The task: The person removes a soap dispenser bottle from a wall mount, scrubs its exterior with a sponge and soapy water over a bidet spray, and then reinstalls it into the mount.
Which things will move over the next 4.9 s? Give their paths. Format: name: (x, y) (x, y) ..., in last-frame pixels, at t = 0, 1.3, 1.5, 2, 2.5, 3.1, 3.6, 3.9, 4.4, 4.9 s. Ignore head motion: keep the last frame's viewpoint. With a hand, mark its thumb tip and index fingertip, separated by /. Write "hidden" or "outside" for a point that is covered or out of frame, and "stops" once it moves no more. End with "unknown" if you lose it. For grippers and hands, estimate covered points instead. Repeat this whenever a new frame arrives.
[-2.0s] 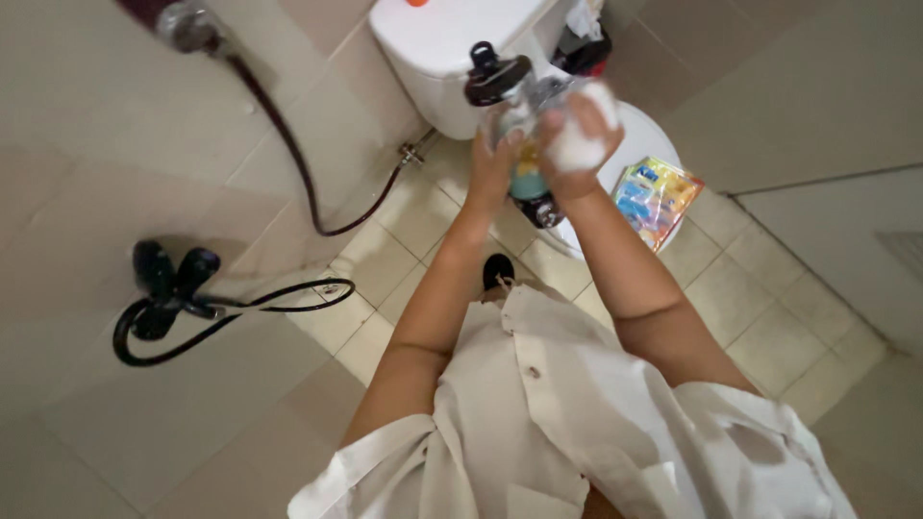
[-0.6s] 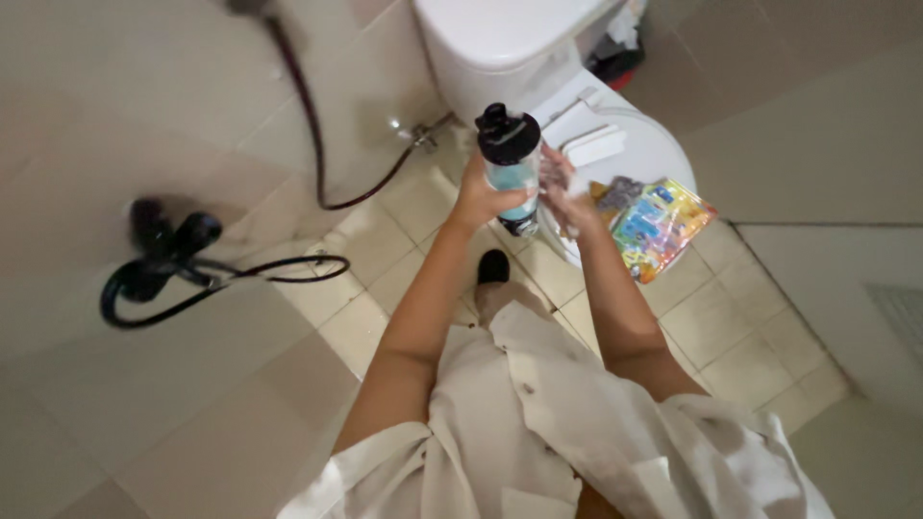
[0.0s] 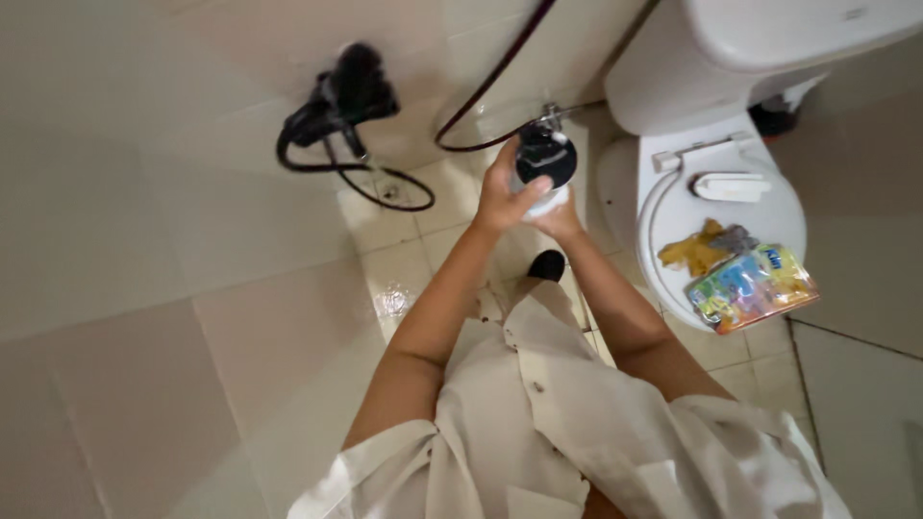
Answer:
soap dispenser bottle with blue soap and black cap: (544, 167) (436, 183) (434, 171) (451, 174) (435, 175) (433, 177) (457, 156) (464, 153) (475, 144) (462, 156)
left hand: (548, 183)/(531, 134) (414, 164)/(414, 146) (443, 174)/(403, 140) (435, 169)/(429, 152) (412, 187)/(435, 184) (407, 193)/(430, 193) (427, 169)/(444, 167) (424, 179)/(438, 177) (428, 164)/(432, 156) (457, 170)/(447, 163)
right hand: (516, 208)/(532, 167) (426, 214)/(435, 180) (426, 203)/(429, 179) (434, 201)/(439, 170) (445, 157)/(439, 143) (412, 181)/(427, 141) (453, 147)/(456, 121) (466, 147)/(470, 114) (476, 143)/(481, 107) (471, 154)/(464, 123)

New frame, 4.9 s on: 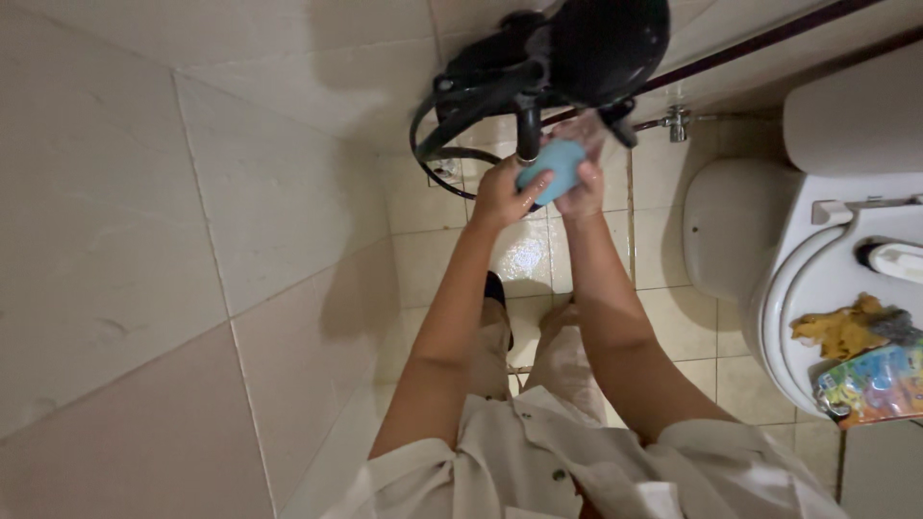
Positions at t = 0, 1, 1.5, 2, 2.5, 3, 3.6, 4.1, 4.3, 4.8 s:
soap dispenser bottle with blue soap and black cap: (565, 161) (499, 163) (491, 165) (494, 168) (514, 183) (527, 183) (504, 174) (526, 180) (517, 170) (518, 186)
left hand: (553, 176)/(540, 159) (530, 211)/(499, 151) (527, 188)/(503, 159) (525, 206)/(511, 166) (519, 211)/(509, 177) (522, 216)/(518, 165) (534, 188)/(507, 142) (531, 198)/(515, 141) (532, 190)/(511, 142) (508, 165)/(509, 132)
right hand: (582, 168)/(582, 120) (486, 191)/(520, 130) (494, 156)/(493, 142) (472, 183)/(500, 148) (506, 155)/(497, 166) (525, 175)/(513, 170) (512, 160)/(503, 139) (523, 171)/(517, 156) (513, 165)/(511, 150) (523, 185)/(542, 126)

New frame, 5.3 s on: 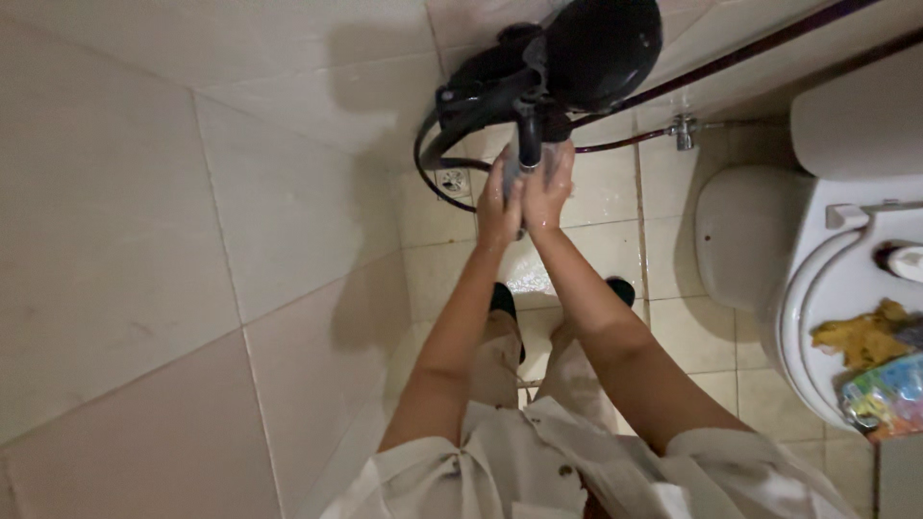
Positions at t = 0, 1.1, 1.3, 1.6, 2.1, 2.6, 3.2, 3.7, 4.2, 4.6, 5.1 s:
soap dispenser bottle with blue soap and black cap: (528, 167) (536, 170) (523, 175) (503, 185) (519, 184) (519, 192) (563, 175) (577, 160) (524, 189) (520, 183) (506, 171)
left hand: (514, 171)/(503, 148) (493, 152)/(520, 147) (490, 169)/(503, 161) (479, 175)/(495, 160) (488, 168)/(510, 161) (494, 185)/(510, 178) (501, 170)/(515, 171) (501, 177)/(508, 160) (485, 193)/(509, 192) (520, 212)/(505, 177) (534, 204)/(515, 167)
right hand: (535, 156)/(551, 133) (509, 176)/(548, 130) (502, 180)/(539, 135) (513, 176)/(518, 155) (519, 192)/(544, 146) (502, 219)/(520, 160) (561, 190)/(632, 127) (601, 171)/(612, 125) (531, 189)/(529, 139) (511, 196)/(545, 128) (490, 196)/(505, 155)

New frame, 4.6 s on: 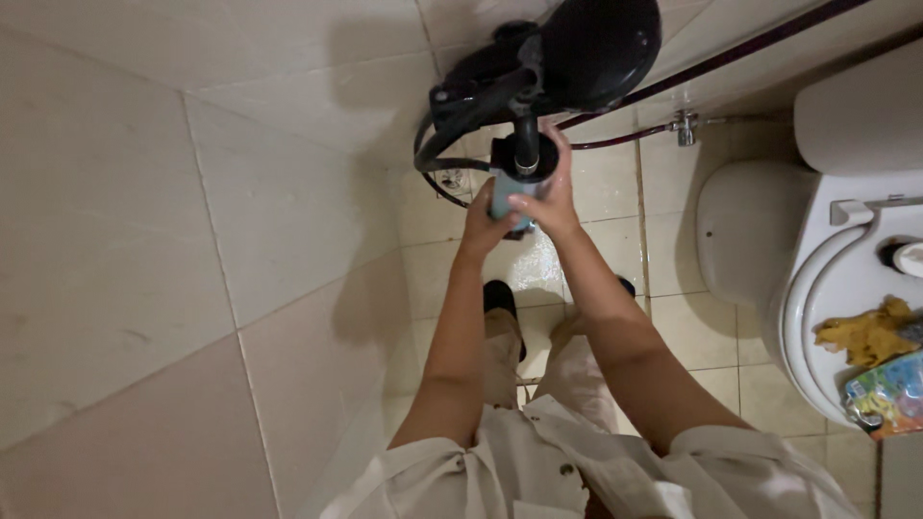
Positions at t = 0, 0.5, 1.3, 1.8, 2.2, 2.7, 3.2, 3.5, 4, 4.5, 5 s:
soap dispenser bottle with blue soap and black cap: (519, 185) (506, 172) (528, 189) (496, 169) (496, 164) (521, 179) (517, 198) (551, 171) (512, 196) (516, 191) (510, 169)
left hand: (521, 214)/(505, 178) (534, 205)/(514, 168) (494, 157)/(515, 144) (511, 179)/(485, 155) (504, 178)/(508, 151) (508, 175)/(522, 173) (480, 173)/(496, 162) (543, 192)/(541, 168) (482, 199)/(507, 197) (488, 185)/(504, 185) (485, 173)/(498, 163)
right hand: (510, 198)/(544, 129) (489, 198)/(504, 156) (549, 173)/(545, 146) (525, 173)/(525, 151) (501, 200)/(505, 164) (517, 204)/(551, 164) (500, 208)/(526, 154) (527, 186)/(545, 153) (493, 206)/(524, 156) (497, 210)/(537, 149) (481, 189)/(523, 148)

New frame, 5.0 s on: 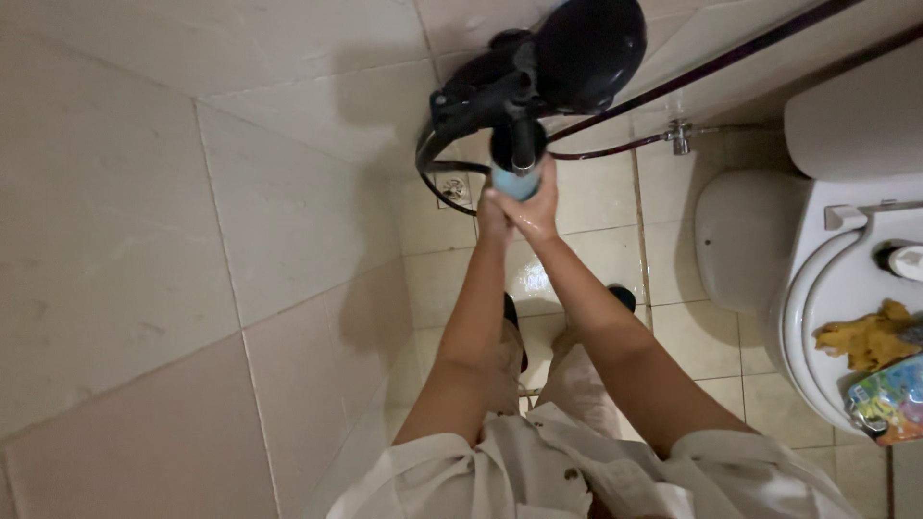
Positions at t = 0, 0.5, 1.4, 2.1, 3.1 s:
soap dispenser bottle with blue soap and black cap: (516, 172) (535, 162) (585, 135) (586, 172) outside
left hand: (491, 176)/(504, 167) (492, 173)/(520, 174) (509, 185)/(513, 172) (520, 184)/(546, 182) (783, 117)/(832, 65)
right hand: (489, 192)/(530, 151) (527, 171)/(553, 137) (569, 133)/(609, 123) (560, 191)/(628, 170) (791, 123)/outside

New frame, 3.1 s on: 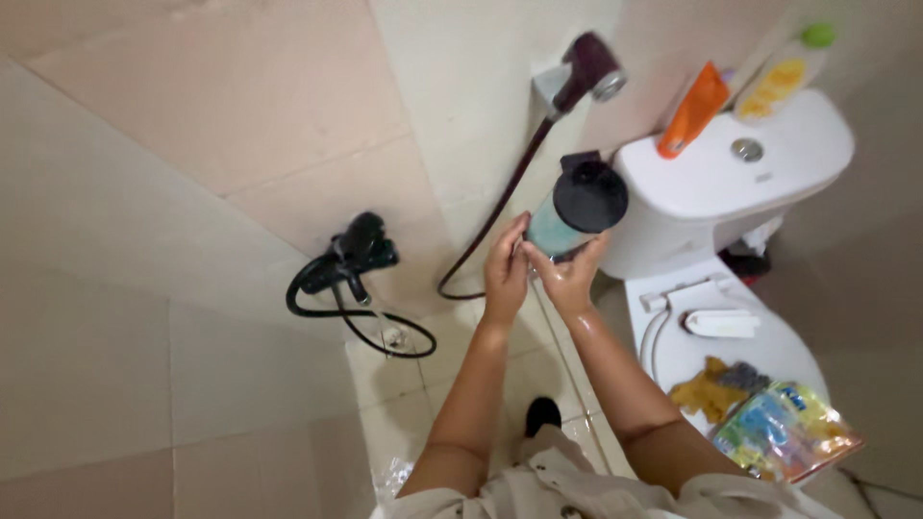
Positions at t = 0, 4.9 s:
left hand: (524, 246)/(524, 221) outside

